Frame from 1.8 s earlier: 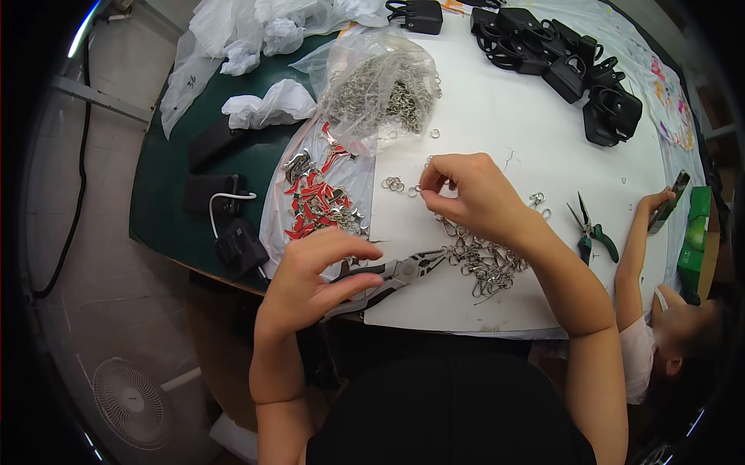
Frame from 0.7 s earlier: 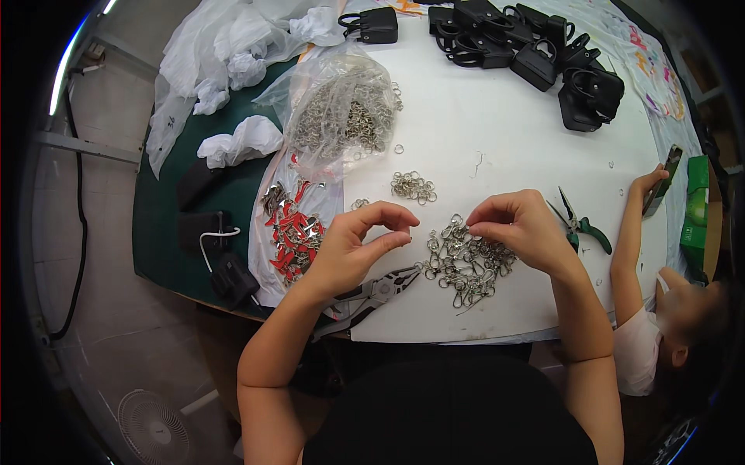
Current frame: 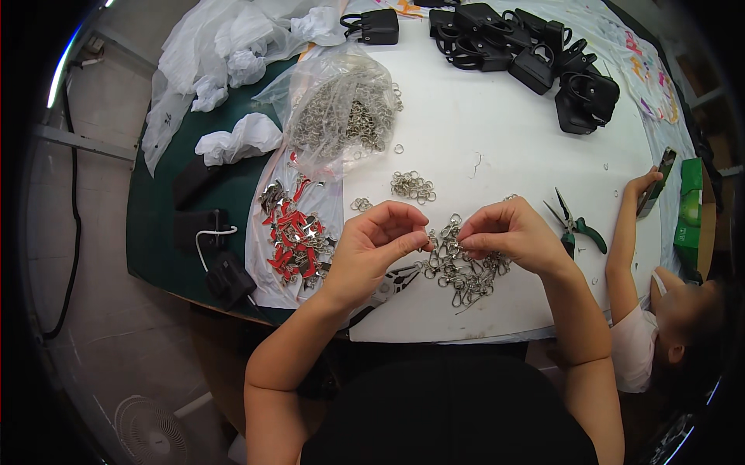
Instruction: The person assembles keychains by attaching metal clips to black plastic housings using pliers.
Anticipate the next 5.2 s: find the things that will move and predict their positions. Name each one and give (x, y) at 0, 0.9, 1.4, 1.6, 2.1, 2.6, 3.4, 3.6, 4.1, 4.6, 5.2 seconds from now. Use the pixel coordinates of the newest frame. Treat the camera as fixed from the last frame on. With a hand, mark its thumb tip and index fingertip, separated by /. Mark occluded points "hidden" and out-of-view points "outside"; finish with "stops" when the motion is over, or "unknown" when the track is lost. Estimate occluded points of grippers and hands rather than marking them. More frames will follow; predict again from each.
grey combination pliers: (380, 291) (380, 291) (380, 291) (380, 291) (380, 291) (380, 291) (380, 291) (380, 291) (380, 291) (371, 294) (334, 295)
black miniature handbag: (482, 56) (482, 56) (482, 56) (482, 56) (482, 56) (472, 71) (454, 241) (442, 237) (433, 236) (433, 230) (447, 272)
silver swivel clasp: (426, 244) (441, 264) (432, 272) (430, 277) (509, 228) (558, 200) hidden hidden hidden hidden hidden
small silver jump ring: (459, 241) (447, 255) (450, 238) (449, 240) (512, 207) (562, 183) (478, 258) (470, 263) (466, 257) (462, 251) (477, 280)
left hand: (422, 236)/(422, 223) (439, 262)/(440, 228) (424, 251)/(431, 215) (436, 249)/(445, 244) (504, 208)/(506, 209) (476, 66)/(467, 64) (469, 277)/(457, 212) (454, 284)/(442, 223) (455, 280)/(438, 241) (376, 314)/(350, 292) (341, 321)/(323, 312)
right hand: (465, 247)/(459, 244) (456, 256)/(448, 250) (462, 240)/(452, 233) (455, 244)/(449, 237) (520, 206)/(516, 200) (566, 184)/(567, 182) (483, 265)/(492, 258) (475, 269)/(483, 261) (478, 248)/(477, 244) (462, 252)/(471, 248) (470, 280)/(489, 275)

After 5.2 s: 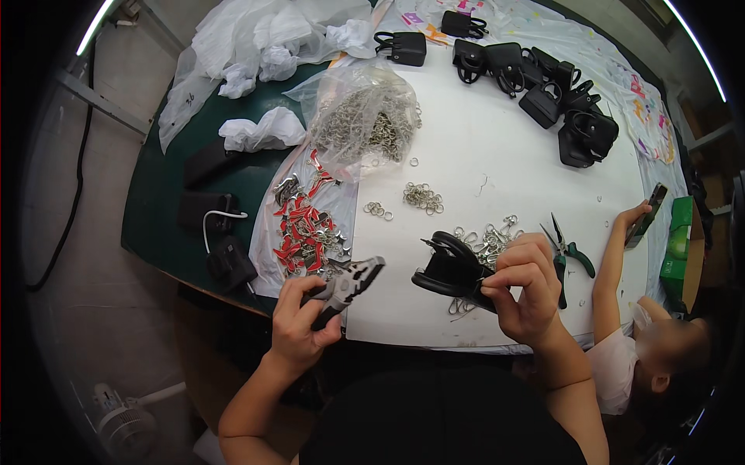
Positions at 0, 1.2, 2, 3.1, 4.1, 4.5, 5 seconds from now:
grey combination pliers: (338, 291) (371, 288) (364, 291) (382, 312) stops
green needle-nose pliers: (565, 251) (565, 256) (513, 318) (490, 325) (568, 244) stops
black miniature handbag: (454, 273) (453, 299) (439, 297) (400, 316) (399, 277) stops
silver swivel clasp: hidden (467, 295) (453, 289) (437, 313) hidden hidden hidden
red and silver shoe charm: hidden hidden hidden hidden (322, 181) (323, 178) (367, 200)
small silver jump ring: (481, 282) (452, 306) (442, 306) hidden hidden hidden hidden
small silver jump ring: hidden hidden hidden hidden (395, 225) (437, 238) (434, 246)
left hand: (341, 318)/(325, 306) (327, 302)/(319, 281) (319, 301)/(334, 257) (410, 345)/(402, 294) (339, 253)/(333, 229) (333, 188)/(326, 175) (345, 203)/(350, 197)
right hand: (473, 283)/(492, 277) (553, 286)/(584, 248) (514, 335)/(543, 287) (499, 342)/(508, 298) (401, 226)/(403, 219) (444, 240)/(443, 232) (439, 251)/(438, 242)

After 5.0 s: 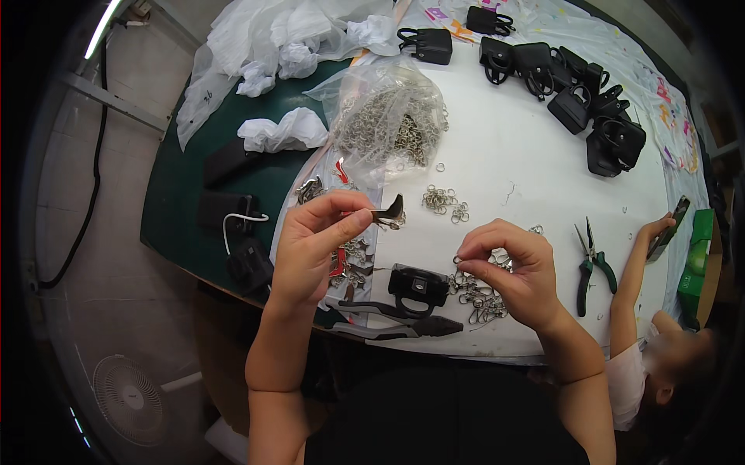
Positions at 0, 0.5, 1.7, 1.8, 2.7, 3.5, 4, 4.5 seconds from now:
black miniature handbag: (418, 288) (418, 288) (418, 288) (418, 288) (420, 291) (422, 316) (430, 321) (440, 326)
red and silver shoe charm: (390, 214) (440, 226) (384, 240) (382, 247) hidden hidden hidden hidden
small silver jump ring: (458, 259) (435, 267) (432, 257) (433, 261) (444, 263) (433, 302) (439, 298) (446, 298)
left hand: (367, 214)/(372, 207) (397, 235)/(421, 225) (400, 258)/(400, 250) (398, 257)/(400, 247) (430, 328)/(411, 311) (423, 293)/(413, 273) (427, 306)/(418, 283) (441, 321)/(435, 299)
right hand: (461, 265)/(462, 256) (443, 272)/(438, 258) (438, 264)/(437, 253) (442, 267)/(440, 256) (452, 267)/(447, 259) (437, 309)/(439, 300) (440, 304)/(439, 288) (441, 312)/(453, 298)

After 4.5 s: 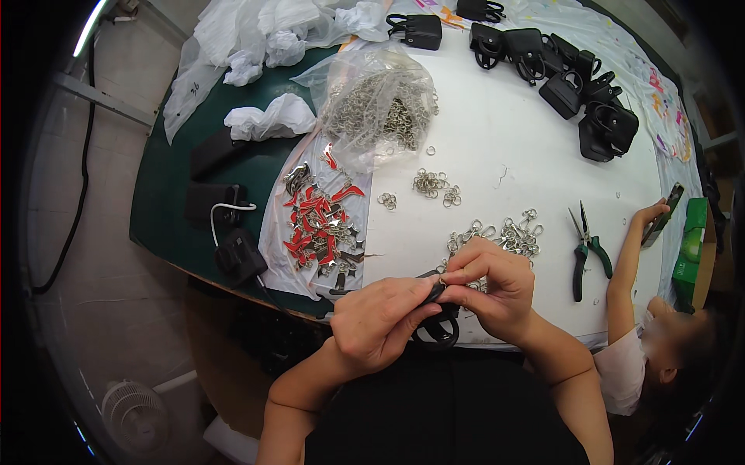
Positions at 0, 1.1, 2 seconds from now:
grey combination pliers: (339, 295) (339, 295) (394, 306)
black miniature handbag: (435, 312) (422, 296) (435, 269)
small silver jump ring: (440, 282) (434, 277) (456, 284)
left hand: (436, 307)/(430, 283) (420, 285)/(420, 268) (390, 330)/(380, 311)
right hand: (435, 298)/(447, 282) (440, 290)/(439, 278) (461, 284)/(466, 274)

